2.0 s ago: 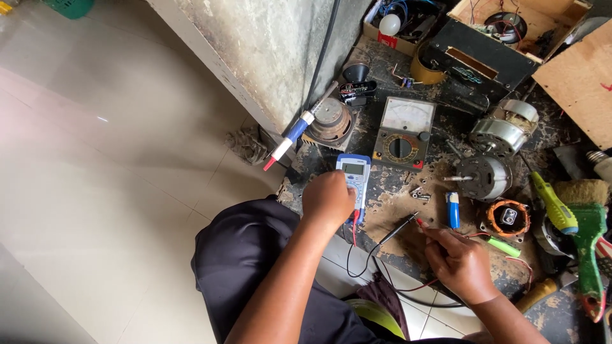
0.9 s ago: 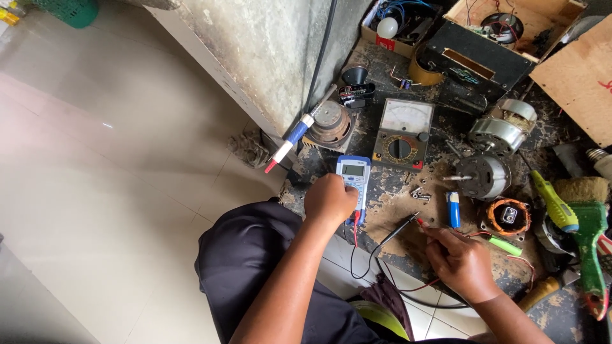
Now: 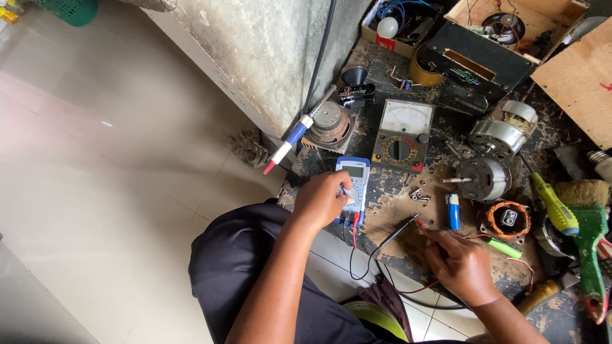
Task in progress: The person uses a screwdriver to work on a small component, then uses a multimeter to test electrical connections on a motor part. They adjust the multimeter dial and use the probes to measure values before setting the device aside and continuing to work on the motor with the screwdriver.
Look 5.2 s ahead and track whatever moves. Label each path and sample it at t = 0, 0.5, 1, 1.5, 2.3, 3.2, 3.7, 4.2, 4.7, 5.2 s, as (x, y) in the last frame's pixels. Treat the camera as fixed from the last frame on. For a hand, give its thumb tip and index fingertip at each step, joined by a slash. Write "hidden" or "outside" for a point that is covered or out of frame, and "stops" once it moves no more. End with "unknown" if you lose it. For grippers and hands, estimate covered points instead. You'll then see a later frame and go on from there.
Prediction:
red test probe: (423, 227) (423, 227) (423, 226) (423, 226) (422, 226) (423, 226) (431, 230) (430, 230) (434, 236) (444, 260)
black test probe: (394, 234) (394, 234) (394, 234) (394, 234) (394, 234) (411, 217) (409, 216) (404, 215) (412, 225) (420, 236)
left hand: (350, 199)/(347, 193) (348, 198)/(336, 191) (350, 196)/(338, 191) (351, 195)/(341, 200) (347, 197)/(342, 195) (409, 230)/(404, 221) (407, 222)/(410, 210) (418, 213)/(417, 217) (431, 223)/(426, 230) (444, 227)/(433, 229)
right hand: (430, 246)/(423, 230) (432, 247)/(424, 230) (430, 245)/(424, 231) (430, 245)/(423, 230) (430, 245)/(425, 230) (432, 246)/(424, 231) (435, 244)/(433, 222) (435, 243)/(431, 225) (433, 245)/(431, 228) (444, 239)/(436, 227)

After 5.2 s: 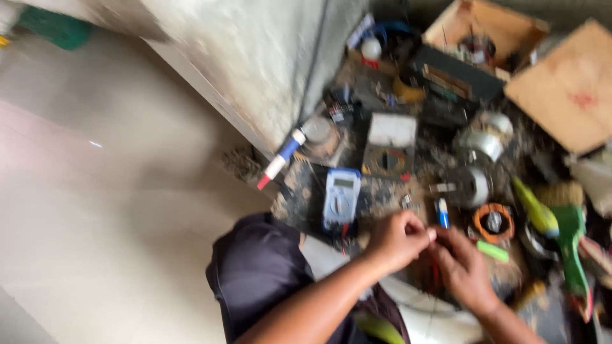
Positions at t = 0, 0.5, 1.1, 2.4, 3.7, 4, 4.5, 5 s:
blue digital multimeter: (340, 201) (340, 201) (346, 188) (420, 261) (427, 259) (424, 253) (421, 250) (417, 259)
red test probe: (435, 266) (447, 269) (475, 284) hidden hidden hidden hidden hidden
black test probe: (410, 243) (418, 253) (440, 258) hidden hidden hidden hidden hidden
left hand: (433, 233)/(422, 236) (441, 233)/(433, 237) (374, 212)/(344, 168) (433, 258)/(447, 238) (465, 284)/(437, 214) (446, 261)/(432, 223) (432, 243)/(423, 211) (422, 245)/(417, 219)
right hand: (433, 245)/(426, 234) (438, 240)/(436, 238) (471, 251)/(469, 257) (452, 260)/(457, 234) (461, 262)/(464, 237) (468, 263)/(478, 229) (459, 267)/(456, 244) (436, 279)/(434, 275)

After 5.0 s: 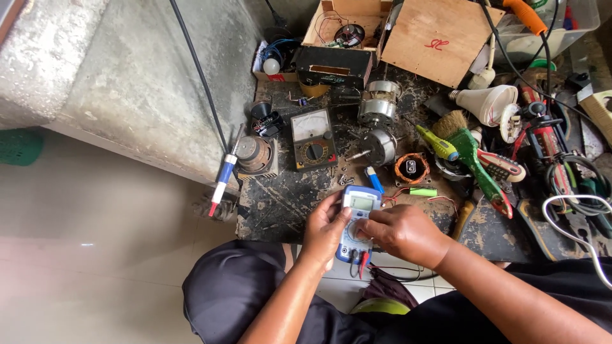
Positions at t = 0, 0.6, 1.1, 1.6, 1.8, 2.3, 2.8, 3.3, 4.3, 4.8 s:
blue digital multimeter: (359, 224) (366, 204) (370, 204) (368, 204) (368, 203) (343, 182) (243, 136) (256, 87) (278, 64) (278, 65)
black headlamp housing with exposed circuit: (266, 119) (266, 119) (266, 119) (266, 119) (266, 119) (266, 119) (266, 119) (266, 119) (266, 119) (266, 104)
left hand: (351, 209)/(345, 190) (344, 217)/(331, 195) (365, 233)/(361, 198) (366, 230)/(356, 195) (366, 228)/(355, 194) (331, 207)/(320, 173) (218, 164)/(202, 143) (233, 96)/(225, 86) (270, 93)/(264, 81) (281, 116)/(270, 97)
right hand: (364, 231)/(361, 229) (372, 207)/(379, 212) (374, 220)/(383, 223) (372, 216)/(382, 240) (372, 212)/(379, 242) (381, 210)/(382, 212) (353, 264)/(340, 248) (351, 249)/(344, 245) unknown

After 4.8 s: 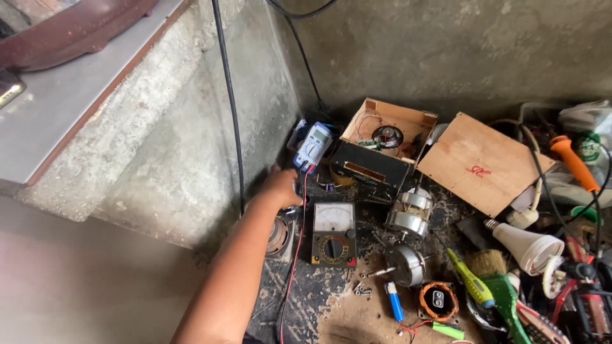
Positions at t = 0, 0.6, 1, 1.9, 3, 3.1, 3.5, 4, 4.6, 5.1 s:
black headlamp housing with exposed circuit: (291, 193) (298, 175) (312, 222) (308, 263) (307, 255) (308, 255) (305, 255) (309, 248) (303, 246) (282, 238)
blue lighter: (395, 301) (395, 301) (395, 301) (395, 301) (395, 301) (395, 301) (395, 301) (395, 301) (389, 305) (374, 265)
round gray motor with shaft: (404, 266) (404, 266) (404, 266) (392, 242) (382, 249) stops
copper-wound motor stator: (438, 301) (438, 301) (438, 301) hidden (417, 279) (417, 278) (414, 280) (405, 270) stops
left hand: (304, 204)/(297, 181) (298, 183)/(292, 158) (315, 223)/(292, 205) (312, 263)/(292, 247) (309, 252)/(294, 239) (311, 252)/(295, 241) (307, 253)/(293, 239) (314, 249)/(294, 230) (306, 243)/(287, 228) (282, 234)/(265, 223)

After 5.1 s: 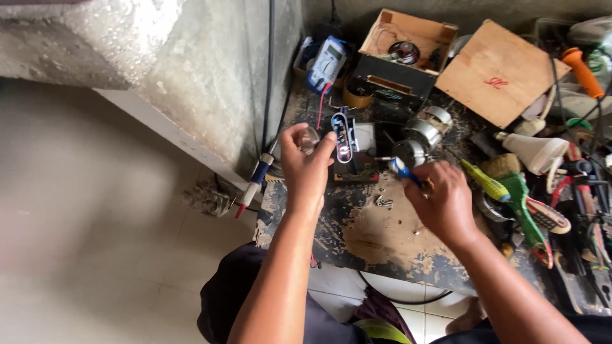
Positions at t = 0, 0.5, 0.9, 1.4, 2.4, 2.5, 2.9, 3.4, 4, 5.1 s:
black headlamp housing with exposed circuit: (332, 139) (317, 120) (320, 117) (338, 130) (319, 115) (320, 113) (340, 134) (355, 162) (371, 163) (379, 202)
blue lighter: (405, 173) (368, 114) hidden hidden hidden hidden hidden (358, 120) stops
green cylindrical battery: (451, 228) (451, 228) (451, 228) (451, 228) (360, 114) (367, 113) stops
left hand: (333, 133)/(305, 128) (317, 114)/(291, 113) (321, 110)/(295, 109) (336, 126)/(315, 118) (317, 108)/(292, 104) (316, 106)/(291, 102) (338, 130)/(319, 121) (360, 156)/(336, 145) (376, 158)/(355, 146) (380, 195)/(364, 183)
right hand: (403, 185)/(415, 176) (373, 123)/(379, 114) (361, 118)/(360, 112) (445, 205)/(438, 201) (360, 113)/(360, 103) (364, 113)/(360, 106) (455, 201)/(444, 194) (404, 225)/(406, 225) (389, 197)/(391, 196) (485, 205)/(494, 199)

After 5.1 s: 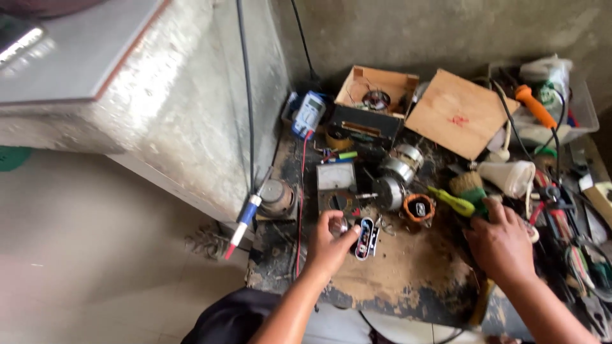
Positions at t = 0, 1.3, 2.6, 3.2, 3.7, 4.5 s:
black headlamp housing with exposed circuit: (358, 235) (371, 234) (377, 247) (375, 244) stops
left hand: (357, 229)/(345, 219) (364, 219)/(364, 214) (386, 245)/(372, 223) (385, 242)/(369, 222) (373, 247)/(363, 227) (370, 249)/(357, 231)
right hand: (466, 235)/(474, 229) (456, 225)/(459, 219) (389, 283)/(378, 260) (393, 283)/(378, 257) (394, 280)/(376, 255) (388, 283)/(373, 257)

